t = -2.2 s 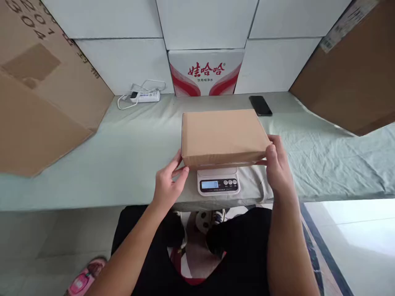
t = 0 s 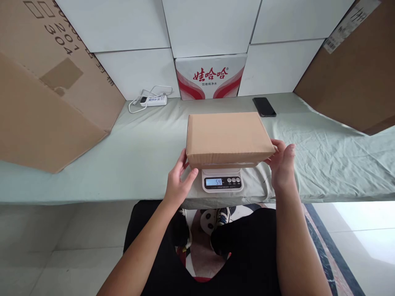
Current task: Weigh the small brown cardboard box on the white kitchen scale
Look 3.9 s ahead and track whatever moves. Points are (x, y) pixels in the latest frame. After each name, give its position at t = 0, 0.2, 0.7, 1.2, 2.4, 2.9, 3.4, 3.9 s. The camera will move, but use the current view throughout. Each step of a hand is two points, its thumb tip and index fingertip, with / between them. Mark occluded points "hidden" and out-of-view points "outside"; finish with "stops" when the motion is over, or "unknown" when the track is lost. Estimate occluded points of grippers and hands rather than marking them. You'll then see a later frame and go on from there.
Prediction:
small brown cardboard box: (229, 140) (229, 140) (228, 140) (229, 125) (218, 113) (217, 113) (229, 129) (228, 139)
left hand: (197, 166)/(187, 148) (194, 165)/(187, 146) (193, 164)/(189, 145) (188, 148)/(191, 132) (181, 118)/(183, 115) (192, 120)/(195, 117) (188, 152)/(191, 137) (187, 164)/(191, 149)
right hand: (295, 141)/(264, 143) (293, 143)/(264, 142) (287, 144)/(264, 142) (282, 130)/(265, 123) (256, 111)/(248, 111) (242, 114)/(236, 113) (275, 134)/(264, 128) (273, 146)/(261, 143)

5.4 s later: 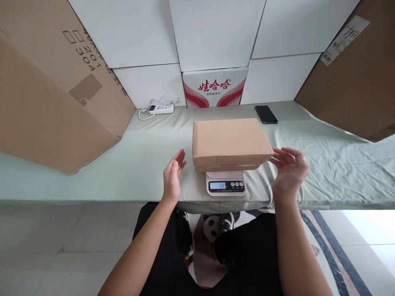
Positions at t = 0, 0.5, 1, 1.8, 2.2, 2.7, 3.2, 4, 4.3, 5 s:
small brown cardboard box: (231, 145) (231, 145) (233, 144) (232, 117) (220, 113) (220, 119) (218, 119) (219, 120) (221, 117) (233, 143)
left hand: (175, 157)/(183, 150) (185, 162)/(191, 151) (187, 163)/(194, 151) (189, 138)/(193, 125) (189, 123)/(194, 118) (192, 124)/(196, 121) (181, 126)/(185, 122) (193, 125)/(197, 122) (196, 127)/(199, 123) (194, 173)/(197, 152)
right hand: (300, 155)/(283, 152) (283, 152)/(267, 146) (282, 152)/(266, 146) (277, 127)/(264, 123) (249, 113)/(241, 115) (250, 114)/(240, 118) (270, 118)/(256, 122) (245, 120)/(237, 122) (246, 120)/(241, 120) (274, 143)/(266, 148)

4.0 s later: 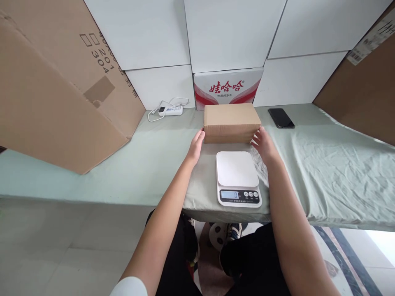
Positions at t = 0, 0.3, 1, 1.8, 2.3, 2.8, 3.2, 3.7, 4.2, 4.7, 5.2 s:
small brown cardboard box: (231, 123) (234, 121) (250, 150) (250, 153) (250, 153) (250, 153) (250, 153) (250, 153) (247, 130) (232, 126) (233, 129)
left hand: (205, 129)/(208, 126) (208, 132)/(210, 126) (207, 182)/(209, 158) (192, 172)/(200, 158) (188, 167)/(196, 156) (188, 166)/(196, 155) (188, 166)/(197, 155) (200, 171)/(207, 157) (202, 149)/(206, 136) (201, 134)/(204, 133) (185, 133)/(192, 131)
right hand: (260, 125)/(250, 126) (262, 125)/(255, 125) (301, 154)/(287, 157) (334, 156)/(322, 164) (329, 172)/(326, 178) (322, 167)/(314, 175) (315, 167)/(315, 179) (303, 151)/(282, 149) (296, 134)/(282, 130) (260, 128)/(259, 129) (280, 128)/(271, 131)

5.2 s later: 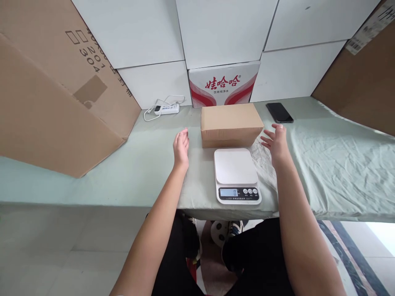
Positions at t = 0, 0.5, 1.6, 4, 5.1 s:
small brown cardboard box: (231, 125) (231, 125) (248, 132) (247, 147) (235, 120)
left hand: (181, 131)/(188, 129) (188, 134)/(194, 129) (205, 166)/(206, 147) (179, 165)/(187, 159) (203, 139)/(204, 128)
right hand: (278, 122)/(269, 126) (273, 128)/(264, 129) (303, 134)/(287, 143) (308, 150)/(322, 165) (274, 118)/(268, 118)

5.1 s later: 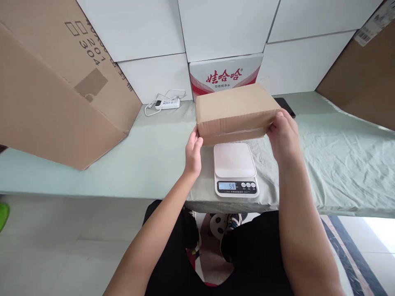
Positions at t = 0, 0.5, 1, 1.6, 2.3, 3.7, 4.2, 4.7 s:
small brown cardboard box: (235, 114) (234, 112) (234, 118) (234, 118) (249, 126) (246, 144) stops
left hand: (202, 133)/(204, 122) (204, 127)/(203, 125) (206, 128)/(205, 124) (208, 128)/(210, 123) (216, 152)/(208, 128) (210, 172)/(203, 149) (186, 161)/(184, 145) (186, 160)/(185, 145)
right hand: (274, 112)/(268, 112) (264, 112)/(263, 119) (269, 113)/(262, 120) (265, 119)/(259, 121) (297, 139)/(292, 128) (300, 154)/(292, 152) (341, 157)/(324, 156) (335, 155)/(319, 156)

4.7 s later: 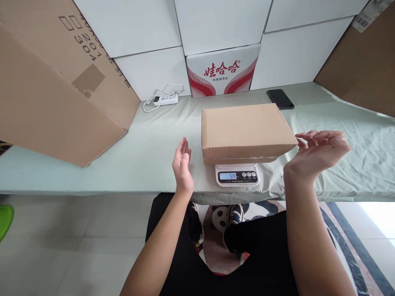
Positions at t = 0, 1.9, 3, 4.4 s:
small brown cardboard box: (246, 133) (244, 98) (231, 112) (250, 129)
left hand: (186, 151)/(185, 137) (202, 118)/(202, 107) (199, 119)/(201, 118) (212, 155)/(212, 134)
right hand: (334, 138)/(318, 141) (281, 105)/(278, 95) (264, 107)/(259, 104) (305, 131)/(295, 142)

